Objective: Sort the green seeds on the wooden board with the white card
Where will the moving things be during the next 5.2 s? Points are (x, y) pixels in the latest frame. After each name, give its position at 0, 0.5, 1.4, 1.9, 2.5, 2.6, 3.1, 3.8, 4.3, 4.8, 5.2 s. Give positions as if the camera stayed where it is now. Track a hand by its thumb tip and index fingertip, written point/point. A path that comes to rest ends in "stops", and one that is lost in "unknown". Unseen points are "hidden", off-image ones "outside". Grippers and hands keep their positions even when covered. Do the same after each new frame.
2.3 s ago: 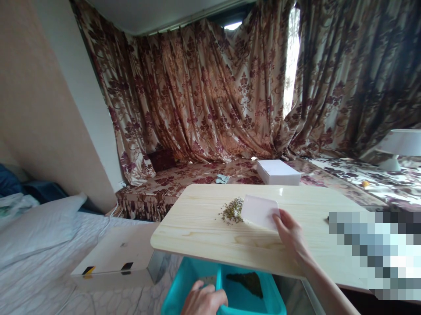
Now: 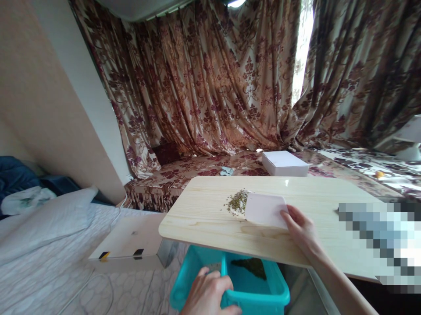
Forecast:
white plastic card: (266, 210) (265, 211) (260, 211) (256, 216) (257, 234) (258, 229) (268, 205) (271, 203) (266, 207) stops
left hand: (236, 314)/(233, 295) (232, 307)/(231, 294) (227, 302)/(226, 293) (227, 301)/(227, 289) (229, 303)/(228, 288) (229, 303)/(229, 288) (233, 303)/(231, 288) (232, 301)/(231, 288) (232, 302)/(230, 291) (231, 301)/(229, 293) (231, 299)/(229, 294)
right hand: (282, 211)/(279, 207) (280, 211)/(277, 208) (274, 210)/(272, 209) (270, 215)/(265, 215) (270, 222)/(263, 223) (270, 220)/(263, 220) (282, 208)/(280, 205) (284, 207)/(281, 204) (279, 209)/(275, 205) stops

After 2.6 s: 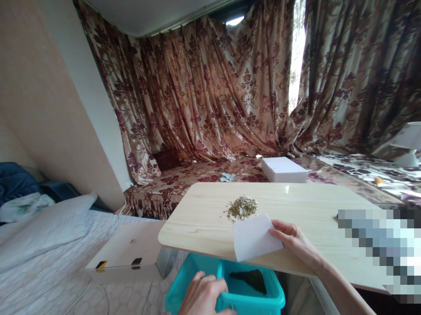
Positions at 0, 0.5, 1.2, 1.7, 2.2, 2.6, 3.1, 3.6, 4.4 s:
white plastic card: (257, 237) (266, 212) (270, 210) (265, 214) (264, 216) stops
right hand: (268, 228)/(262, 228) (281, 215)/(278, 212) (282, 214)/(280, 211) (278, 216)/(273, 213) (278, 218)/(274, 215) (278, 218)/(274, 214) (278, 218)/(273, 214) (279, 218)/(274, 214) (274, 217)/(270, 214)

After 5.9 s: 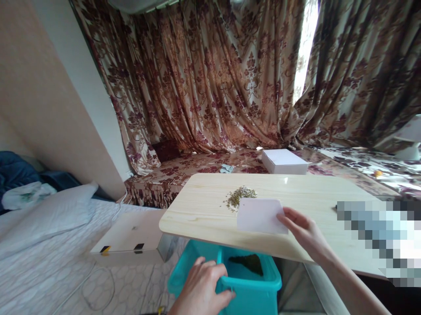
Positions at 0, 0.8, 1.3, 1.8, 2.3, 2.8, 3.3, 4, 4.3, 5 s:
white plastic card: (261, 215) (274, 204) (279, 202) (273, 204) (271, 205) (270, 208) (268, 210) (268, 235) (276, 208) (265, 207)
left hand: (227, 291)/(226, 288) (236, 296)/(236, 284) (235, 295)/(234, 286) (234, 292)/(234, 286) (233, 291)/(233, 287) (232, 290)/(233, 286) (232, 290)/(232, 285) (233, 293)/(231, 287) (233, 293)/(231, 284) (232, 290)/(232, 287)
right hand: (276, 213)/(272, 212) (288, 205)/(285, 203) (294, 205)/(291, 203) (289, 206)/(286, 204) (288, 206)/(284, 204) (287, 207)/(284, 205) (284, 210)/(281, 210) (284, 232)/(283, 235) (293, 212)/(291, 209) (279, 209)/(277, 209)

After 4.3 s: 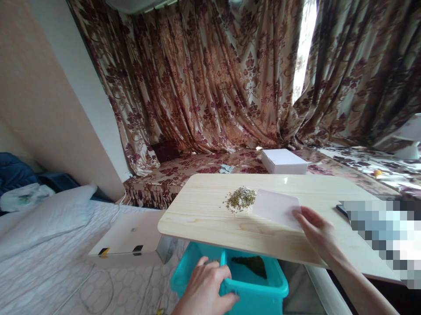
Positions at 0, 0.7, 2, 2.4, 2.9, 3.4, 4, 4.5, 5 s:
white plastic card: (277, 208) (265, 207) (256, 205) (254, 224) (270, 200) (267, 203) (266, 203) stops
left hand: (234, 294)/(232, 285) (232, 292)/(232, 289) (232, 290)/(231, 288) (232, 294)/(231, 285) (237, 302)/(237, 289) (237, 303)/(238, 290) (239, 303)/(239, 291) (239, 304)/(238, 295) (234, 296)/(235, 292)
right hand: (294, 212)/(293, 209) (280, 209)/(278, 209) (267, 205)/(266, 206) (270, 222)/(266, 225) (283, 202)/(282, 202) (280, 205)/(278, 204) stops

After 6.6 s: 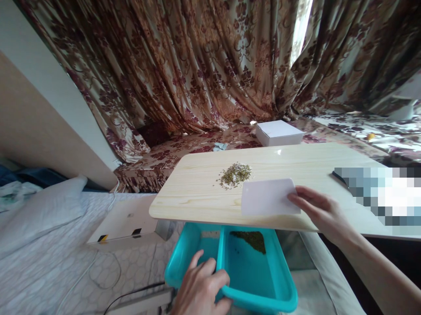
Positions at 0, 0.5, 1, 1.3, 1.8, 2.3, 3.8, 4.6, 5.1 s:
white plastic card: (269, 197) (267, 177) (258, 177) (257, 176) (256, 176) (255, 177) (253, 181) (253, 179) (254, 184)
teal two-compartment bin: (228, 267) (240, 254) (231, 253) (229, 253) (230, 253) (230, 255) (221, 253) stops
left hand: (218, 292)/(224, 290) (243, 277)/(241, 267) (234, 278)/(232, 266) (231, 278)/(231, 266) (231, 275)/(231, 265) (229, 274)/(232, 269) (223, 272)/(224, 262) stops
right hand: (287, 194)/(285, 192) (284, 177)/(281, 175) (271, 176)/(269, 176) (271, 176)/(267, 175) (270, 176)/(266, 176) (267, 175)/(264, 176) (267, 181)/(265, 181) (268, 178)/(266, 178) (269, 183)/(267, 183)

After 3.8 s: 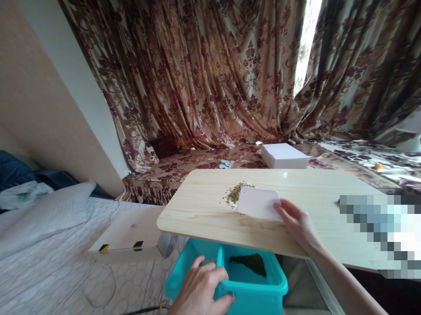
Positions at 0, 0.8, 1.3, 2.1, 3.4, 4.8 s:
white plastic card: (259, 203) (259, 200) (260, 205) (258, 201) (277, 199) (270, 197)
teal two-compartment bin: (225, 276) (225, 275) (223, 274) (221, 274) (260, 282) (252, 283)
left hand: (226, 297)/(228, 287) (227, 295)/(228, 286) (224, 296)/(225, 285) (221, 293)/(223, 285) outside/(261, 296) outside/(253, 298)
right hand: (272, 203)/(271, 204) (273, 201)/(272, 201) (274, 206)/(272, 205) (270, 201)/(269, 200) (290, 201)/(290, 201) (283, 200)/(282, 199)

